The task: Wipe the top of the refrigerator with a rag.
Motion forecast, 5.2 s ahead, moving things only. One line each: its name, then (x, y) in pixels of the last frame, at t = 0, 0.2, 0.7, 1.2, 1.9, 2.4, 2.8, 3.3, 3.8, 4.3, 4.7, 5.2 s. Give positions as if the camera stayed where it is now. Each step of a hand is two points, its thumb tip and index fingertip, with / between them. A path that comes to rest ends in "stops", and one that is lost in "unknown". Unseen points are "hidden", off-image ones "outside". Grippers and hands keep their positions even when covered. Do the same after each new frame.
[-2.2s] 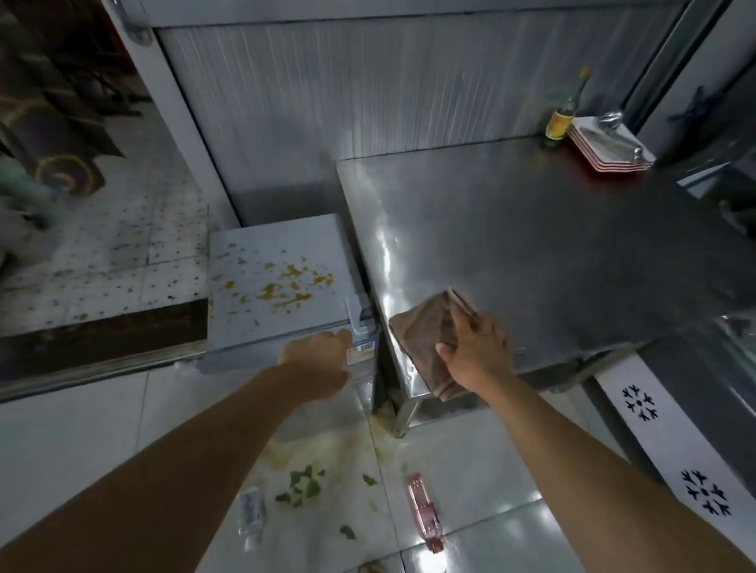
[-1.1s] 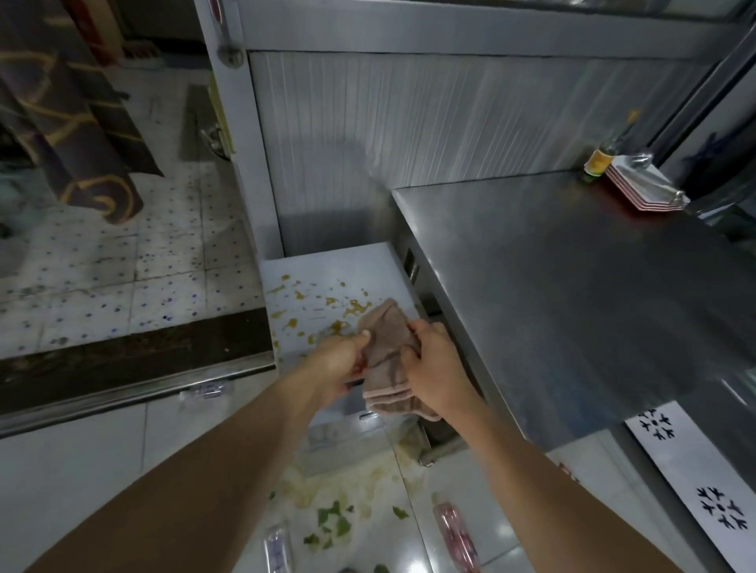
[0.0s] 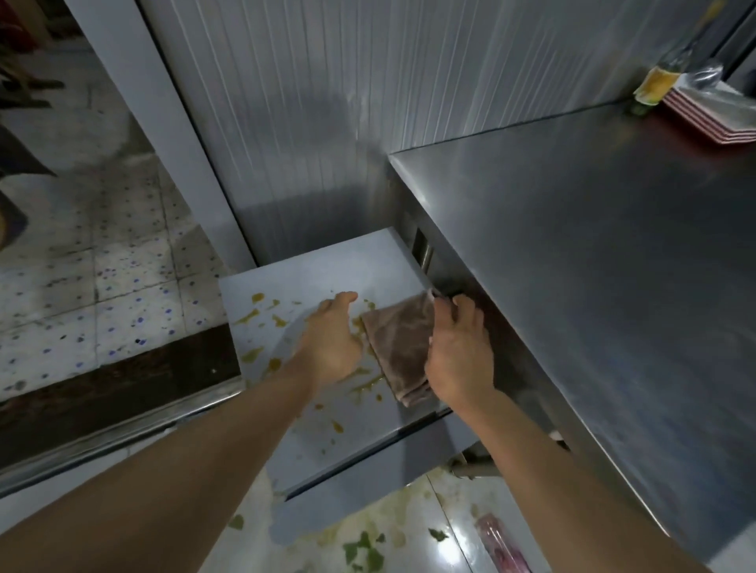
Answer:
brown rag: (409, 347) (420, 347) (398, 299) (384, 305) (382, 256) (298, 282) (269, 298) (279, 363) (382, 310) (425, 324) (402, 363) (299, 413)
left hand: (362, 334)/(354, 288) (340, 322)/(347, 281) (314, 293)/(332, 264) (267, 292)/(286, 266) (233, 294)/(249, 271) (218, 301)/(228, 276) (181, 323)/(189, 288) (199, 322)/(211, 285) (238, 336)/(240, 303) (271, 350)/(292, 316) (232, 367)/(258, 335) (219, 375)/(229, 323)
right hand: (431, 344)/(440, 299) (400, 325)/(416, 295) (370, 283)/(389, 256) (359, 295)/(373, 263) (367, 239)/(374, 230) (272, 270)/(279, 259) (228, 288)/(232, 264) (237, 384)/(229, 339) (350, 298)/(370, 268) (403, 308)/(425, 278) (367, 356)/(388, 314) (253, 433)/(266, 382)

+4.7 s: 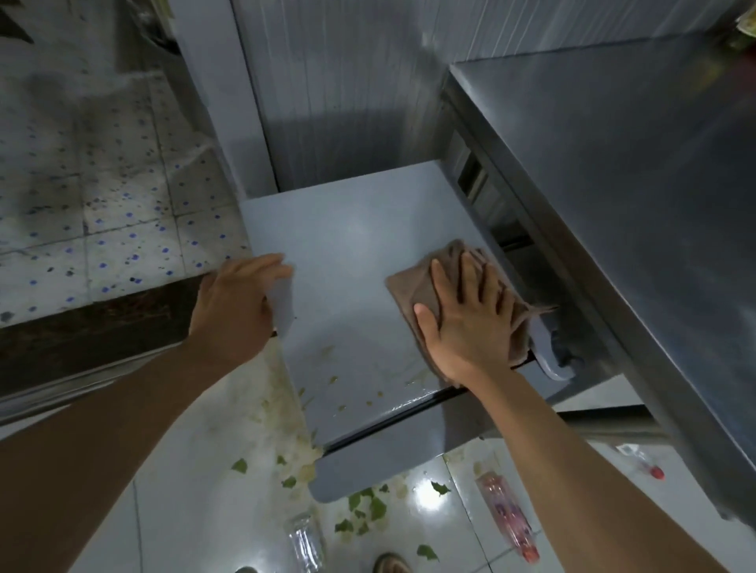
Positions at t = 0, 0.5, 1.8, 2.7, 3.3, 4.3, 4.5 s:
brown rag: (458, 311) (339, 358) (509, 373) (533, 333) (442, 386) (352, 412) (349, 438)
left hand: (258, 303)/(288, 268) (245, 310)/(257, 250) (390, 337)/(409, 296) (399, 341)/(401, 304) (305, 399)/(330, 357) (228, 487)/(240, 434) (237, 484)/(250, 429)
right hand: (421, 300)/(441, 256) (286, 377)/(300, 322) (493, 372)/(505, 339) (507, 335)/(509, 290) (413, 404)/(409, 350) (294, 428)/(287, 371) (304, 473)/(294, 422)

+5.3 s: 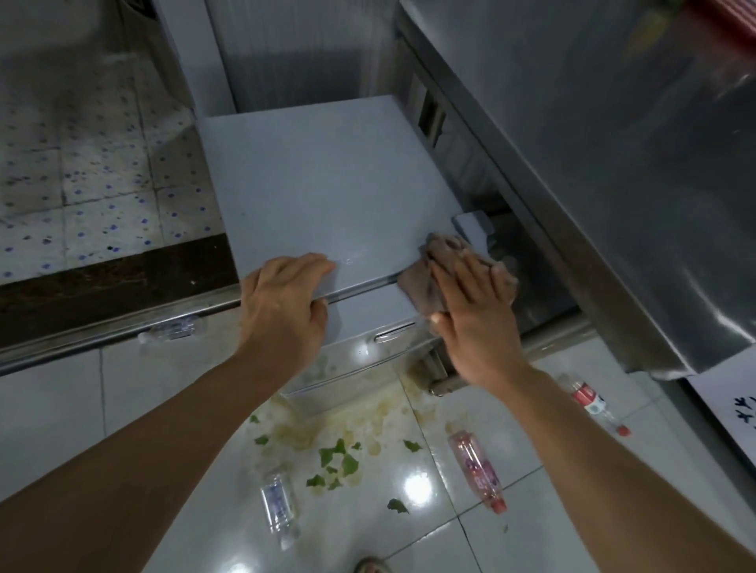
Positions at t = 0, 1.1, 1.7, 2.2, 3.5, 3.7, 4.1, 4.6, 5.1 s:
brown rag: (452, 276) (419, 274) (410, 259) (437, 284) (436, 196) (422, 176) (383, 111) (351, 108) (234, 129)
left hand: (315, 307)/(329, 270) (359, 288)/(353, 285) (357, 244)/(349, 248) (399, 259)/(373, 265) (309, 170)/(305, 139) (307, 158)/(296, 132) (310, 154)/(297, 135) (278, 155)/(271, 132) (173, 167)/(164, 135)
right hand: (438, 306)/(434, 258) (452, 245)/(460, 225) (453, 261)/(464, 223) (471, 270)/(486, 259) (418, 190)/(430, 195) (398, 190)/(418, 160) (355, 112)/(369, 91) (319, 114)/(317, 92) (187, 147)/(183, 138)

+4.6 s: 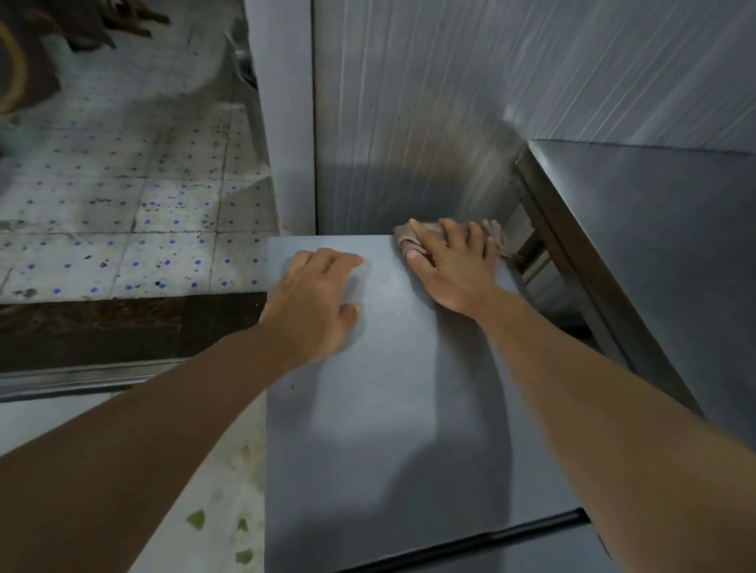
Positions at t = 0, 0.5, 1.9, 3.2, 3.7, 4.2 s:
brown rag: (450, 245) (312, 252) (520, 409) (308, 513) (544, 516) outside
left hand: (357, 307)/(352, 266) (228, 312)/(230, 268) (273, 491)/(293, 410) (199, 534)/(218, 447) outside/(291, 527) outside
right hand: (411, 247)/(413, 217) (253, 270)/(253, 250) (470, 432)/(492, 372) outside/(257, 513) (494, 543)/(508, 477) outside

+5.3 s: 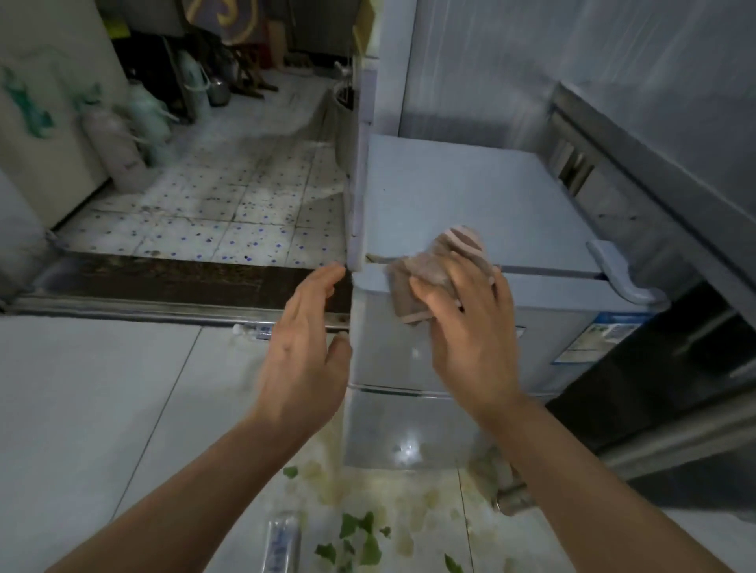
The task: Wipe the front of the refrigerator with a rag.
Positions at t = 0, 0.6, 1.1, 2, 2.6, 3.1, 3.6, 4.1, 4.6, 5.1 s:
brown rag: (441, 275) (631, 311) (576, 366) (569, 358) (511, 357) (379, 306) (413, 343) (462, 369) (520, 384) (551, 404)
left hand: (337, 331)/(343, 264) (403, 329)/(405, 283) (377, 355)/(395, 311) (364, 376)/(367, 326) (357, 377)/(362, 339) (308, 389)/(300, 353) (335, 406)/(338, 371) (374, 375)/(349, 340) (372, 369)/(345, 338) (377, 373)/(342, 341)
right hand: (433, 309)/(420, 274) (596, 329)/(612, 306) (537, 378)/(563, 351) (510, 365)/(558, 336) (455, 375)/(491, 340) (341, 350)/(337, 311) (387, 372)/(380, 339) (429, 389)/(438, 361) (473, 396)/(501, 369) (507, 411)/(551, 388)

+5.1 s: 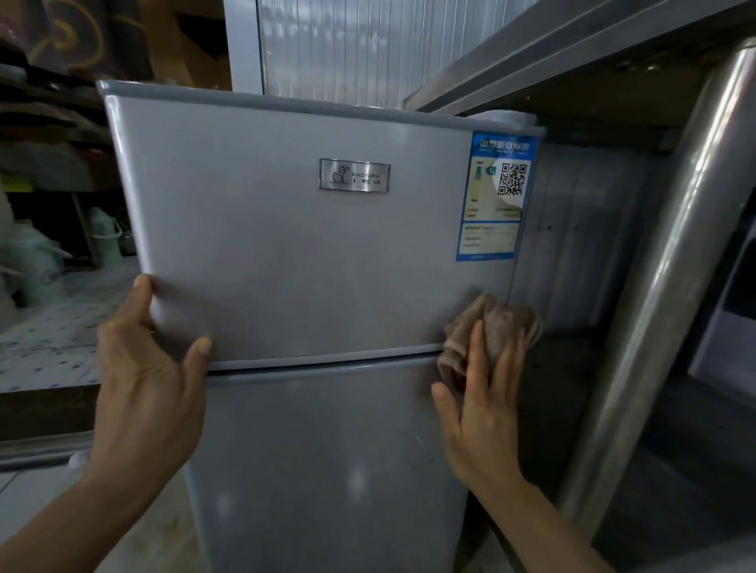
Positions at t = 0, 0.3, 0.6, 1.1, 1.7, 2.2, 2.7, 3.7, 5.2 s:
brown rag: (488, 338) (491, 297) (395, 333) (482, 334) (242, 355) (224, 405) (249, 434) (421, 448) (432, 458)
left hand: (210, 333)/(140, 277) (191, 359)/(164, 329) (188, 359)/(161, 340) (191, 360)/(165, 339) (113, 422)/(130, 339) (91, 428)/(102, 363) (137, 454)/(148, 391) (203, 418)/(182, 409) (198, 473)/(191, 463)
right hand: (436, 373)/(481, 318) (441, 325)/(487, 280) (314, 375)/(364, 313) (430, 362)/(481, 317) (164, 426)/(191, 349) (203, 487)/(176, 423) (237, 515)/(209, 455) (376, 501)/(391, 439) (368, 496)/(400, 440)

